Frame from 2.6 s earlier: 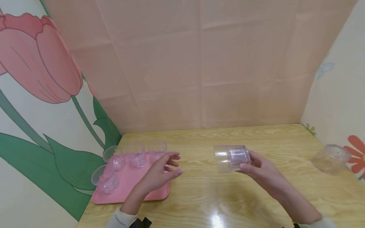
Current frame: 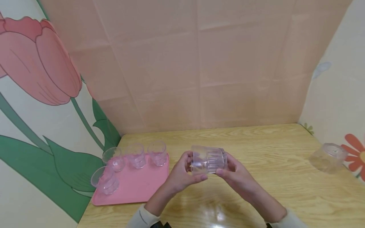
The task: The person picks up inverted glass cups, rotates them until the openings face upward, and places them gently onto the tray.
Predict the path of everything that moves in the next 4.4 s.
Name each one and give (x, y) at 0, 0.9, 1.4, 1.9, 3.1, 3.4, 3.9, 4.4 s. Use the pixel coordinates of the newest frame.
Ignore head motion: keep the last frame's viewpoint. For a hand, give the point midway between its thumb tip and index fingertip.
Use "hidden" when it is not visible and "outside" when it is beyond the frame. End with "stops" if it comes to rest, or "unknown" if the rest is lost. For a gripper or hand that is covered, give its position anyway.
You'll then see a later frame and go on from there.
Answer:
clear glass cup: (209, 160) (207, 161) (205, 163) (200, 165) (169, 178) (160, 179) (146, 179) (139, 178)
left hand: (210, 164) (206, 163) (205, 164) (201, 165) (175, 178) (165, 178) (152, 177) (143, 178)
right hand: (221, 162) (220, 163) (219, 166) (224, 166) (261, 170) (274, 168) (291, 164) (307, 161)

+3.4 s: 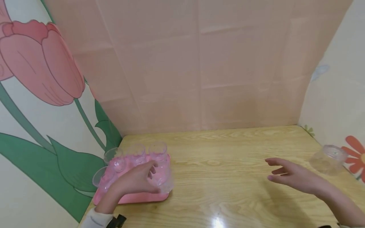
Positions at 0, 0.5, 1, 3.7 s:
clear glass cup: (161, 179) (148, 179) (140, 178) (132, 176)
left hand: (166, 178) (153, 177) (144, 178) (137, 178)
right hand: (274, 168) (291, 165) (306, 162) unknown

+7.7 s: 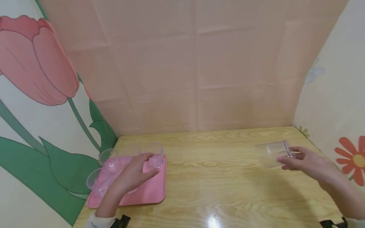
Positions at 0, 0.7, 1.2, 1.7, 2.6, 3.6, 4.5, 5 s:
clear glass cup: (274, 154) (254, 159) (242, 162) (230, 163) (217, 165) (207, 164) (201, 164) (196, 165)
left hand: (164, 162) (171, 163) (178, 165) (186, 166) (198, 169) (204, 168) (200, 166) (196, 166)
right hand: (293, 153) (270, 159) (256, 163) (243, 165) (228, 167) (218, 166) (210, 168) (212, 171)

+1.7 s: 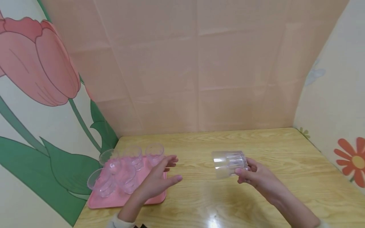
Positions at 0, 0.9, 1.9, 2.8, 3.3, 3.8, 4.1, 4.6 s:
clear glass cup: (230, 164) (217, 165) (207, 165) (201, 165) (196, 166) (185, 168) (180, 169) (168, 172)
left hand: (186, 166) (198, 169) (204, 169) (200, 167) (197, 167) (187, 168) (182, 169) (173, 171)
right hand: (243, 166) (229, 168) (218, 167) (211, 169) (212, 171) (218, 173) (216, 174) (203, 173)

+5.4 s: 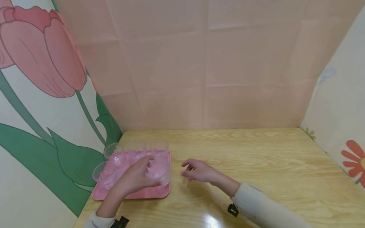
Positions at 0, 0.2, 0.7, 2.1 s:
left hand: (165, 170) (164, 170) (163, 171) (161, 178)
right hand: (188, 171) (184, 171) (177, 170) unknown

